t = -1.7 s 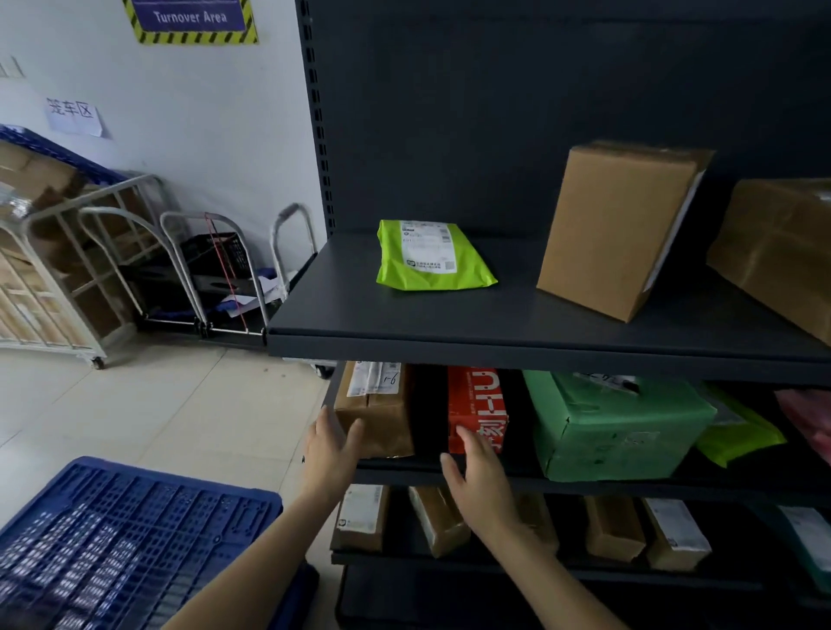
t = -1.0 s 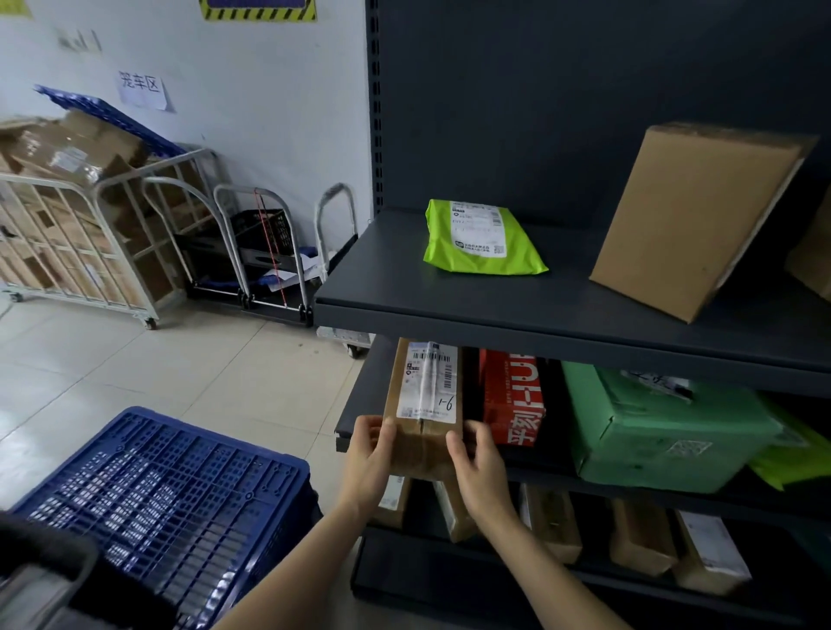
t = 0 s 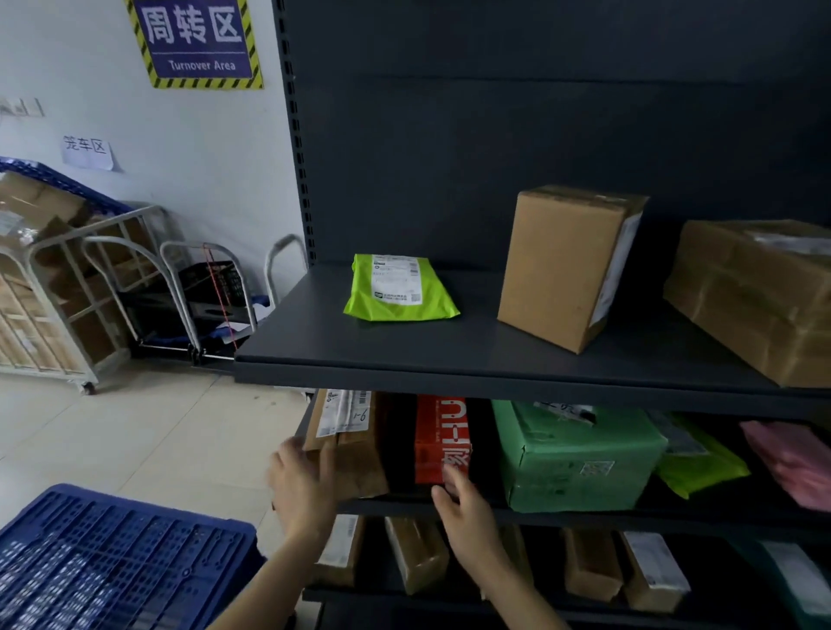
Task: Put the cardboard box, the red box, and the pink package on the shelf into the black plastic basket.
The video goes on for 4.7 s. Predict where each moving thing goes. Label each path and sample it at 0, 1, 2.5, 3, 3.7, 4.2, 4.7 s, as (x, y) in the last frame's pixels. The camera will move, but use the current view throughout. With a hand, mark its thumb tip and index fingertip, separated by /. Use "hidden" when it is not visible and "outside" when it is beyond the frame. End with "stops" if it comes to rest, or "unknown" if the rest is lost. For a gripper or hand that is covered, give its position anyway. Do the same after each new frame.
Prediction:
red box: (443, 439) (447, 428) (463, 466) (478, 467) (482, 504) (458, 519) (468, 567)
green box: (575, 456) (575, 456) (575, 456) (580, 465) (593, 480) (565, 462) (570, 462)
left hand: (329, 445)/(304, 442) (470, 449)/(437, 424) (456, 490)/(429, 469) (492, 505)/(451, 470) (489, 551)/(451, 511) (451, 562)/(425, 524) (463, 618)/(431, 573)
right hand: (433, 486)/(440, 458) (549, 530)/(566, 494) (621, 520)/(637, 490) (637, 474)/(661, 449) (660, 498)/(662, 452) (633, 494)/(645, 443) (677, 579)/(683, 529)

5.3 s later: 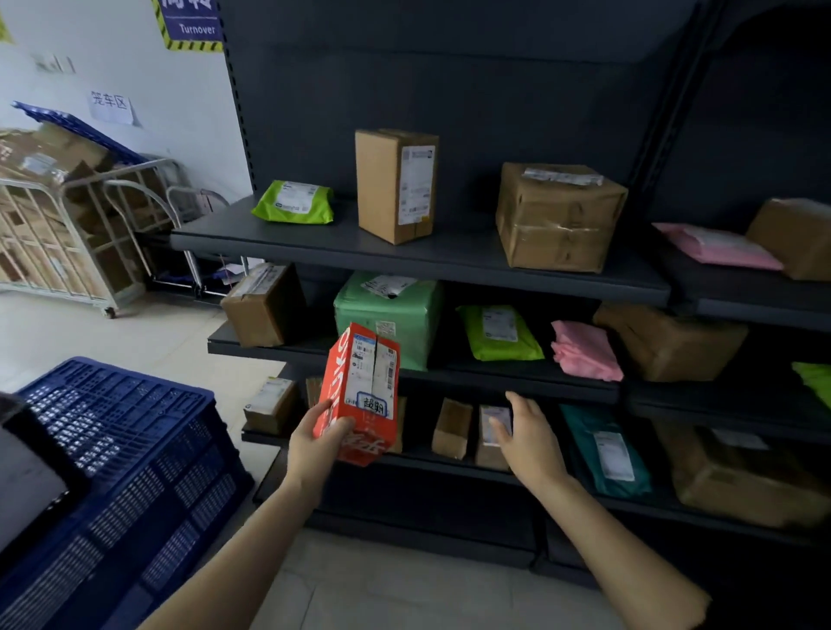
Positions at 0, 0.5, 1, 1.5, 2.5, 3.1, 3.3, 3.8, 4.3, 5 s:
red box: (361, 392) (489, 403) (479, 354) (463, 350) (469, 346) (501, 327) (524, 341) stops
lime green mailer bag: (500, 333) (500, 333) (500, 333) (509, 333) (544, 346) stops
pink package with red-bordered sticker: (586, 351) (586, 351) (586, 351) (586, 351) (586, 351) (583, 345) (583, 360) (591, 367) (578, 363) (588, 376)
left hand: (352, 419)/(333, 398) (479, 428)/(457, 406) (468, 374)/(454, 362) (444, 366)/(437, 358) (454, 363)/(452, 357) (487, 336)/(484, 328) (507, 353)/(500, 344) (509, 364)/(505, 357) (506, 365)/(501, 358) (506, 364)/(496, 359)
right hand: (494, 414)/(507, 387) (609, 438)/(620, 414) (559, 388)/(568, 370) (519, 356)/(525, 331) (550, 380)/(550, 362) (602, 355)/(598, 358) (605, 377)/(597, 380) (609, 378)/(635, 379) (601, 362)/(609, 372) (616, 376)/(613, 386)

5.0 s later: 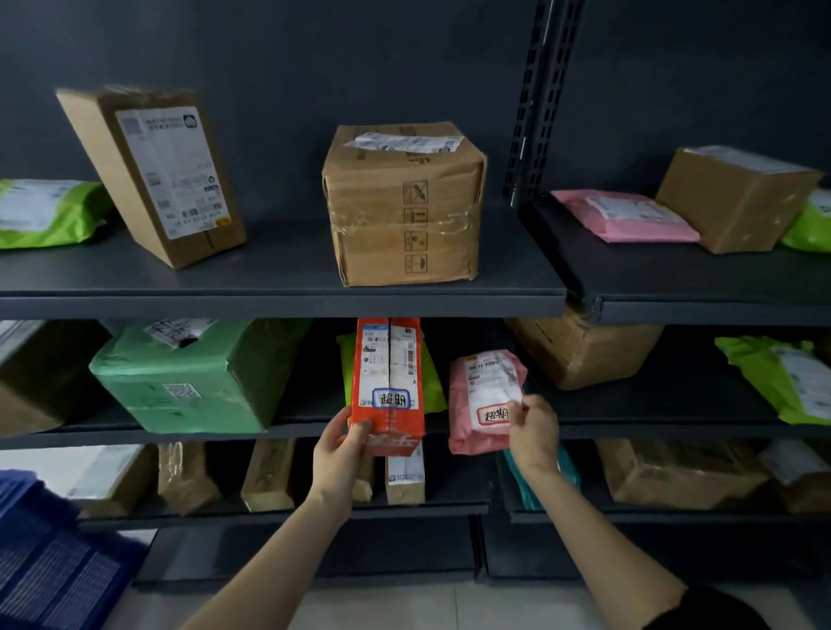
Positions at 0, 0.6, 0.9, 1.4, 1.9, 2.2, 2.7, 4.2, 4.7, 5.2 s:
red box: (388, 384) (403, 458) outside hidden hidden hidden hidden outside outside outside
pink package with red-bordered sticker: (486, 401) (505, 452) (539, 529) outside outside hidden hidden outside outside outside
left hand: (367, 418)/(360, 405) (366, 490)/(365, 464) (383, 598)/(384, 563) outside unknown
right hand: (517, 402)/(514, 414) (537, 453)/(540, 455) (573, 512)/(572, 513) outside outside outside outside outside outside outside

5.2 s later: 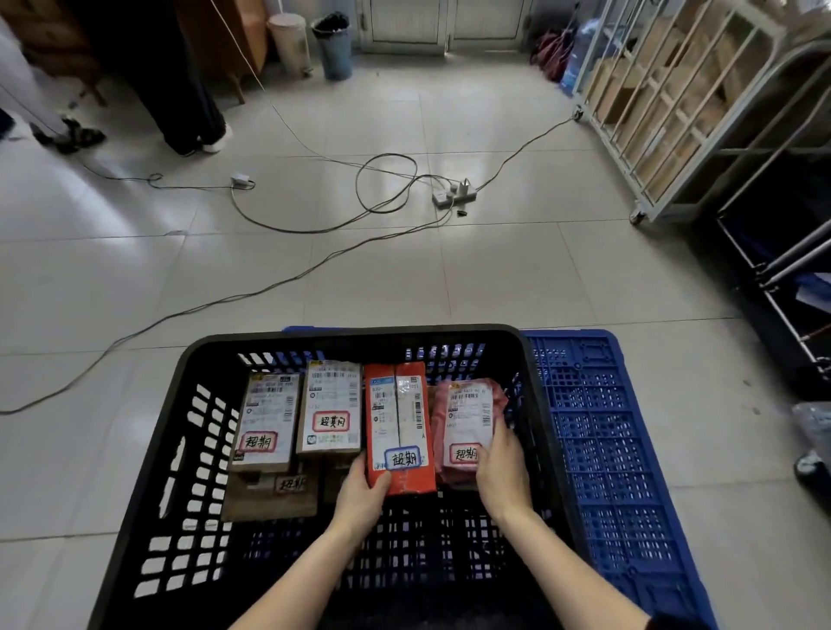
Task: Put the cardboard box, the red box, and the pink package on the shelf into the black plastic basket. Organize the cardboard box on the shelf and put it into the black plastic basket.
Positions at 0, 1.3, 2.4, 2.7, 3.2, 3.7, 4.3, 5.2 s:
red box: (399, 427) (388, 554) hidden hidden hidden hidden hidden hidden
pink package with red-bordered sticker: (466, 429) (485, 572) hidden hidden hidden hidden hidden hidden
left hand: (392, 470)/(377, 448) outside unknown
right hand: (479, 446)/(494, 412) outside unknown

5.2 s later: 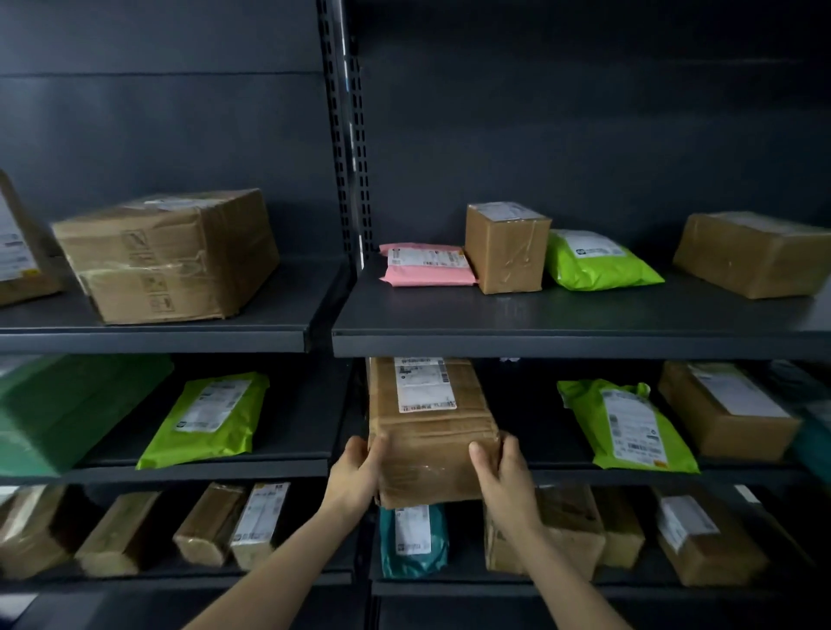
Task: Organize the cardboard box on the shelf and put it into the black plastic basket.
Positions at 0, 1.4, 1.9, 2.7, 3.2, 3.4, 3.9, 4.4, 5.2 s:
tape-wrapped cardboard box: (430, 430) (506, 433) stops
small cardboard box with red-bordered sticker: (618, 526) (618, 526) (618, 526) (618, 526) (618, 526) (618, 526) (618, 526) (639, 535) (636, 537)
left hand: (384, 428)/(382, 452) (532, 524)/(479, 483) outside/(697, 569) (766, 593)/(713, 544) (703, 585)/(669, 541) (680, 562)/(649, 521) (646, 549)/(620, 510) (665, 559)/(641, 518) (646, 546)/(623, 512)
right hand: (471, 445)/(484, 442) (644, 527)/(671, 483) outside (819, 605)/(830, 566) (719, 557)/(740, 528) (692, 547)/(720, 517) (692, 552)/(721, 521) (756, 541)/(737, 544) (648, 560)/(645, 551)

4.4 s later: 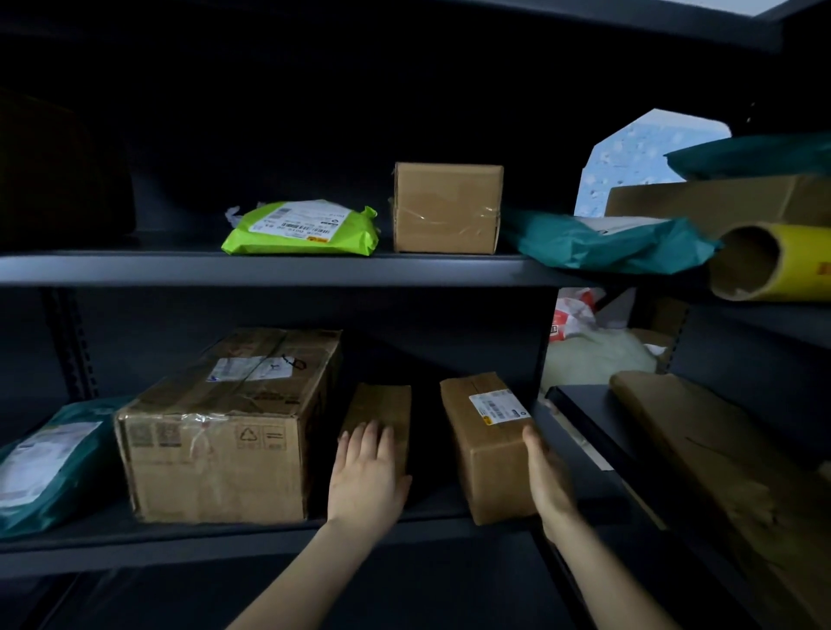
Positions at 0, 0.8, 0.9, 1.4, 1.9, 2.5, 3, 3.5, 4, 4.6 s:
small cardboard box with red-bordered sticker: (378, 435) (381, 444) (383, 443) (397, 451) (395, 455) (396, 452) (326, 467) (60, 517) (12, 518) outside
large cardboard box with recycling mark: (231, 429) (231, 429) (231, 429) (231, 429) (231, 429) (231, 429) (231, 429) (240, 424) (255, 436) (272, 439)
left hand: (410, 465)/(386, 413) (380, 445)/(362, 407) (384, 452)/(366, 417) (369, 486)/(358, 459) (364, 459)/(360, 449) (382, 490)/(357, 459) (275, 521)/(267, 455) outside outside outside
right hand: (525, 425)/(517, 446) (397, 478)/(405, 474) (394, 482)/(396, 480) (393, 465)/(386, 427) (421, 466)/(430, 449) (429, 493)/(436, 474) (385, 461)/(382, 443) (225, 435)/(242, 397) (249, 444)/(252, 409) (262, 447)/(271, 404)

